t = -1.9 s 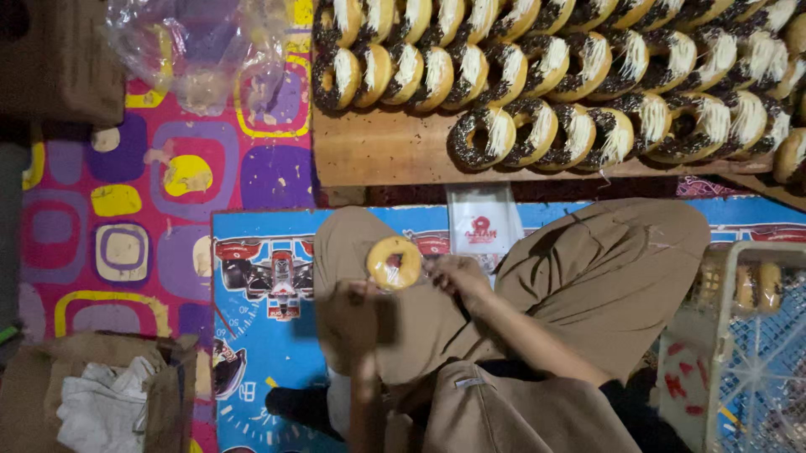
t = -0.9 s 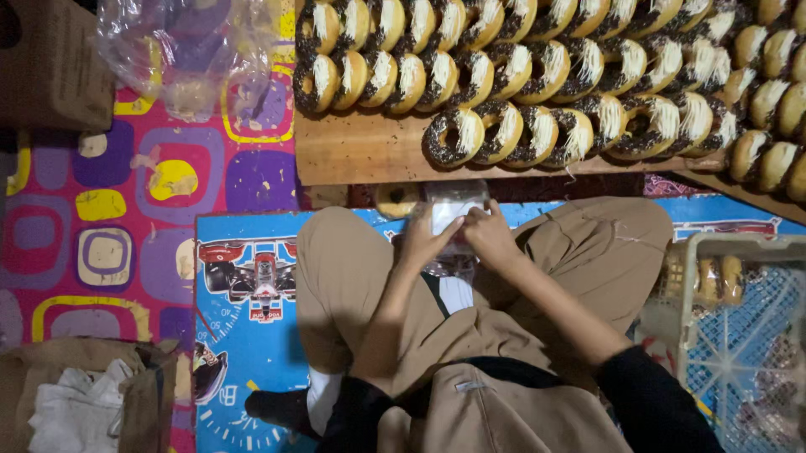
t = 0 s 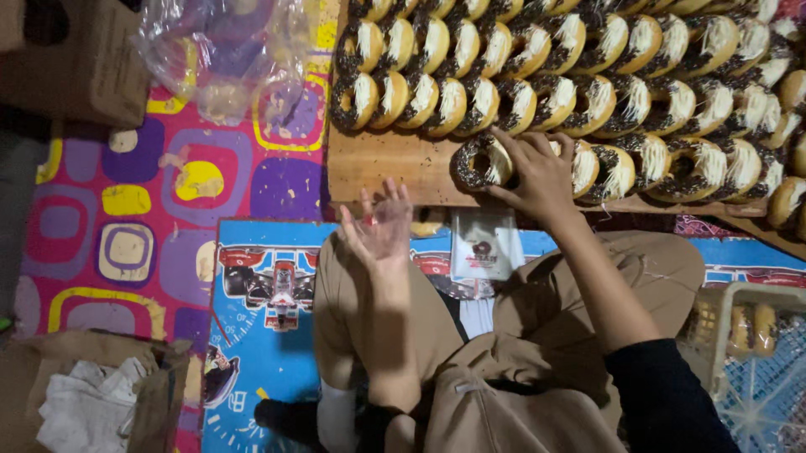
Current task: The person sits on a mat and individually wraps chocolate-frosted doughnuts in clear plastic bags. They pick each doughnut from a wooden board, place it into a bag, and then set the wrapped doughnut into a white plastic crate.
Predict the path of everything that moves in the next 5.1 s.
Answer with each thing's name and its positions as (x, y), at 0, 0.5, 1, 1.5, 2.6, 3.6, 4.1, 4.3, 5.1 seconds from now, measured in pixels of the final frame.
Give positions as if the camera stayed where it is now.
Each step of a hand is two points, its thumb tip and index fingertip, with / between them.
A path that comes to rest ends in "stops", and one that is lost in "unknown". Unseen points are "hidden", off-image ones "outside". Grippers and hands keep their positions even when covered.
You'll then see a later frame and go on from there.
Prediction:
chocolate-frosted doughnut: (482, 164) (468, 248) (442, 238) (472, 262) (515, 330) (431, 311) (392, 258) (396, 284) (423, 217)
clear plastic bag with red logo: (382, 226) (428, 232) (444, 237) (473, 266) (507, 323) (431, 309) (394, 258) (396, 284) (423, 219)
clear plastic bag with red logo: (485, 247) (485, 247) (485, 247) (485, 247) (485, 247) (485, 247) (485, 247) (485, 247) (522, 264)
left hand: (343, 203)/(363, 189) (374, 226)/(401, 178) (406, 240)/(417, 182) (431, 239)/(460, 226) (483, 317)/(484, 313) (402, 263)/(412, 274) (375, 280)/(375, 284) (376, 305)/(372, 309) (520, 258)/(523, 251)
right hand: (490, 191)/(496, 127) (467, 281)/(518, 228) (482, 287)/(487, 263) (507, 301)/(501, 259) (511, 333)/(497, 299) (446, 295)/(437, 253) (435, 263)/(432, 270) (427, 295)/(429, 300) (515, 275)/(508, 255)

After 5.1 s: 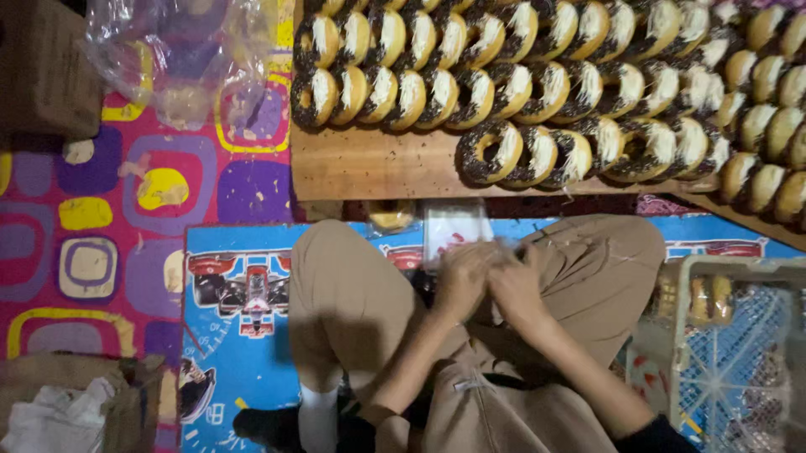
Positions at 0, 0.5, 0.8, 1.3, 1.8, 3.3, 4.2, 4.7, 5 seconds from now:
chocolate-frosted doughnut: (489, 152) (489, 152) (481, 162) (471, 254) (419, 232) (397, 305) (387, 225) (390, 218) (390, 218)
clear plastic bag with red logo: (491, 258) (376, 219) (372, 217) (395, 223) (414, 230) (397, 307) (390, 226) stops
clear plastic bag with red logo: (453, 229) (453, 229) (453, 229) (453, 229) (453, 229) (453, 229) (448, 247) (444, 241) (449, 235)
left hand: (489, 252)/(492, 244) (349, 208)/(360, 200) (337, 199)/(354, 189) (364, 217)/(375, 196) (399, 237)/(425, 189) (361, 273)/(369, 271) (370, 222)/(363, 222) (440, 260)/(435, 249) (450, 249)/(436, 232)
right hand: (487, 268)/(478, 248) (479, 200)/(520, 129) (470, 189)/(509, 129) (467, 277)/(513, 206) (454, 274)/(470, 230) (401, 313)/(399, 261) (464, 244)/(468, 236) (454, 236)/(460, 224) (475, 266)/(466, 256)

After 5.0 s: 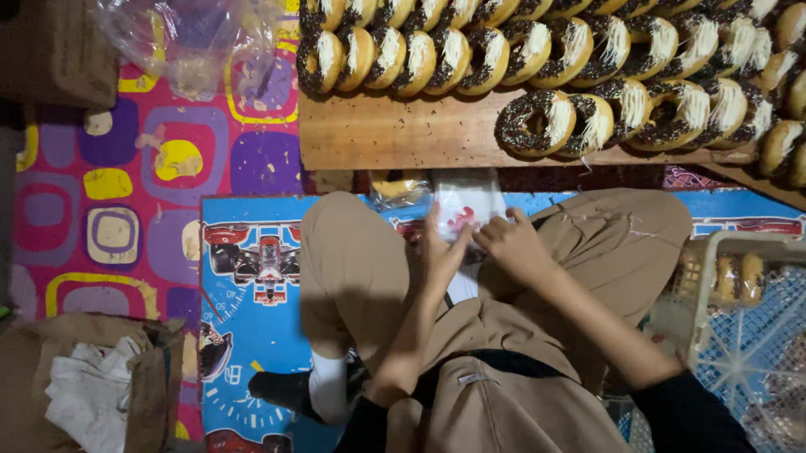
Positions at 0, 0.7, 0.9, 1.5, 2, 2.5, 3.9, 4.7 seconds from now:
chocolate-frosted doughnut: (535, 123) (535, 123) (531, 133) (434, 214) (489, 271) (526, 324) (372, 230) (411, 195)
clear plastic bag with red logo: (466, 211) (371, 210) (384, 199) (427, 206) (481, 265) (508, 309) (375, 229) (412, 197)
left hand: (465, 225)/(452, 207) (360, 193)/(355, 183) (353, 193)/(363, 177) (408, 210)/(405, 161) (452, 233)/(441, 188) (482, 297)/(478, 294) (347, 268)/(349, 269) (393, 185)/(389, 183)
right hand: (492, 243)/(483, 233) (560, 205)/(563, 147) (539, 165)/(543, 89) (446, 254)/(488, 180) (497, 257)/(488, 245) (517, 307)/(498, 281) (416, 235)/(414, 241) (417, 178)/(424, 171)

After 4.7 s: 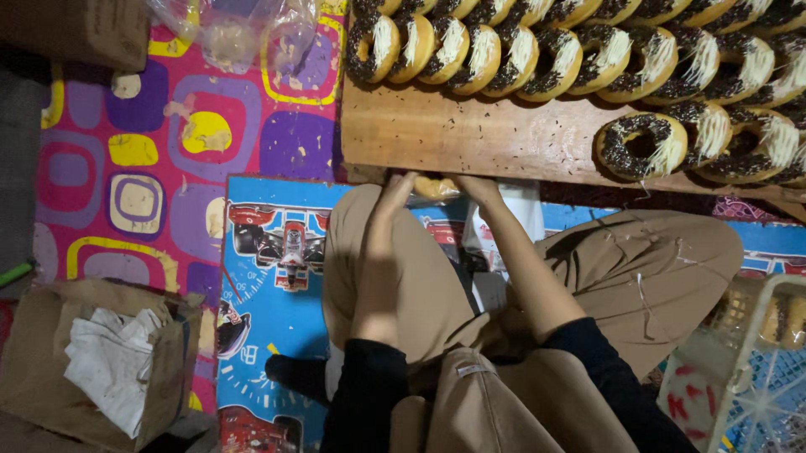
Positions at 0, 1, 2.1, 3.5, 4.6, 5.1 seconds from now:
wrapped chocolate-frosted doughnut: hidden hidden hidden hidden (409, 224) (393, 288)
chocolate-frosted doughnut: hidden hidden hidden (441, 202) (410, 242) (397, 309)
chocolate-frosted doughnut: hidden hidden hidden hidden (413, 263) (402, 330)
chocolate-frosted doughnut: (435, 187) (433, 192) (444, 205) (405, 272) (426, 281) (422, 347)
clear plastic bag with red logo: hidden hidden hidden (441, 202) (411, 242) (401, 309)
clear plastic bag with red logo: hidden hidden hidden hidden (417, 261) (409, 329)
clear plastic bag with red logo: (435, 189) (436, 193) (444, 205) (405, 272) (426, 281) (422, 347)
left hand: (415, 174)/(410, 172) (434, 174)/(420, 160) (445, 255)/(457, 223) (386, 290)/(379, 295) (401, 260)/(418, 236) (429, 338)/(420, 297)
right hand: (444, 170)/(449, 164) (473, 217)/(463, 208) (524, 265)/(523, 260) (426, 288)/(432, 264) (427, 280)/(447, 220) (427, 363)/(419, 261)

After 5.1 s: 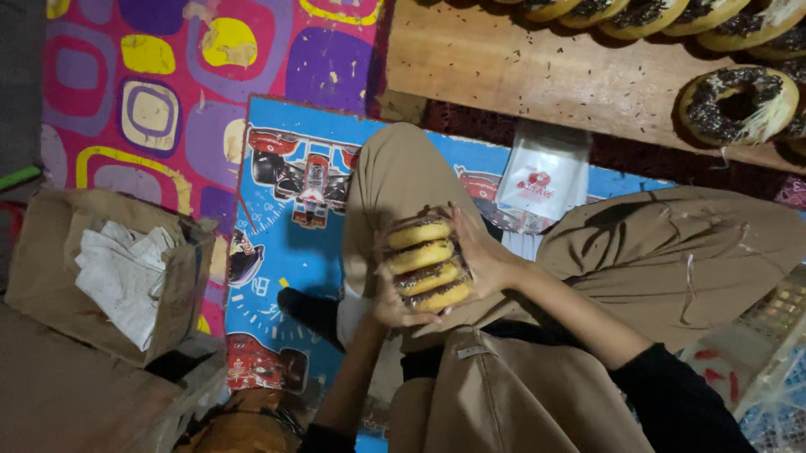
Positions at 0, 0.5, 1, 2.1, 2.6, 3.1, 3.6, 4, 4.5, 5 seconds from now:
wrapped chocolate-frosted doughnut: (418, 233) (657, 249) outside outside stops
chocolate-frosted doughnut: (422, 255) (633, 276) outside outside stops
chocolate-frosted doughnut: (429, 277) (646, 307) outside outside stops
chocolate-frosted doughnut: (440, 296) (668, 338) outside hidden hidden hidden hidden outside outside hidden
clear plastic bag with red logo: (422, 255) (614, 274) outside hidden hidden hidden hidden hidden hidden hidden
clear plastic bag with red logo: (429, 277) (614, 303) outside hidden hidden hidden hidden hidden hidden hidden
clear plastic bag with red logo: (440, 296) (604, 329) outside hidden hidden hidden hidden hidden hidden hidden
clear plastic bag with red logo: (543, 176) (543, 176) (543, 176) (543, 176) (543, 176) (520, 174) (544, 172) (702, 190) (761, 233) (485, 157)
left hand: (449, 288)/(441, 245) (520, 361)/(535, 250) (529, 266)/(540, 225) (613, 276)/(604, 251) (361, 256)/(365, 241) (296, 229)/(278, 226) (551, 169)/(524, 145) (666, 256)/(701, 246) (670, 278)/(682, 241) (453, 123)/(478, 118)
right hand: (445, 312)/(450, 206) (606, 338)/(635, 273) outside (742, 275)/(655, 222) (524, 197)/(511, 200) (542, 163)/(545, 166) (560, 184)/(561, 182) (647, 221)/(668, 190) (652, 231)/(695, 174) (712, 157)/(796, 78)

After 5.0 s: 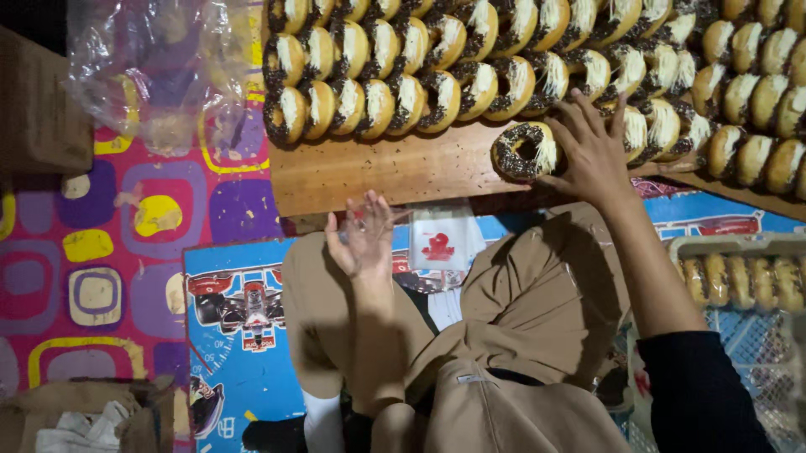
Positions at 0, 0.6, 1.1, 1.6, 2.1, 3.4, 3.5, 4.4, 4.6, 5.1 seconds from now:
chocolate-frosted doughnut: (526, 151) (483, 201) (411, 246) (455, 309) (459, 325) (335, 290) (337, 293) (379, 222) (375, 216) (375, 216)
clear plastic bag with red logo: (365, 233) (375, 226) (403, 245) (445, 309) (448, 320) (333, 285) (334, 288) (380, 223) (375, 218) (375, 218)
clear plastic bag with red logo: (442, 239) (442, 239) (442, 239) (442, 239) (442, 239) (442, 239) (442, 239) (441, 237) (440, 231) (517, 246)
left hand: (331, 215)/(349, 206) (336, 217)/(361, 201) (380, 240)/(384, 191) (421, 261)/(405, 238) (438, 312)/(436, 303) (292, 265)/(307, 265) (293, 260)/(309, 263) (371, 216)/(354, 207) (424, 222)/(406, 212) (452, 250)/(432, 211)
right hand: (532, 181)/(548, 116) (481, 228)/(509, 177) (431, 280)/(449, 223) (456, 300)/(444, 289) (468, 314)/(446, 293) (362, 240)/(356, 237) (352, 237)/(354, 242) (454, 224)/(455, 221) (457, 239)/(454, 237) (486, 256)/(475, 216)

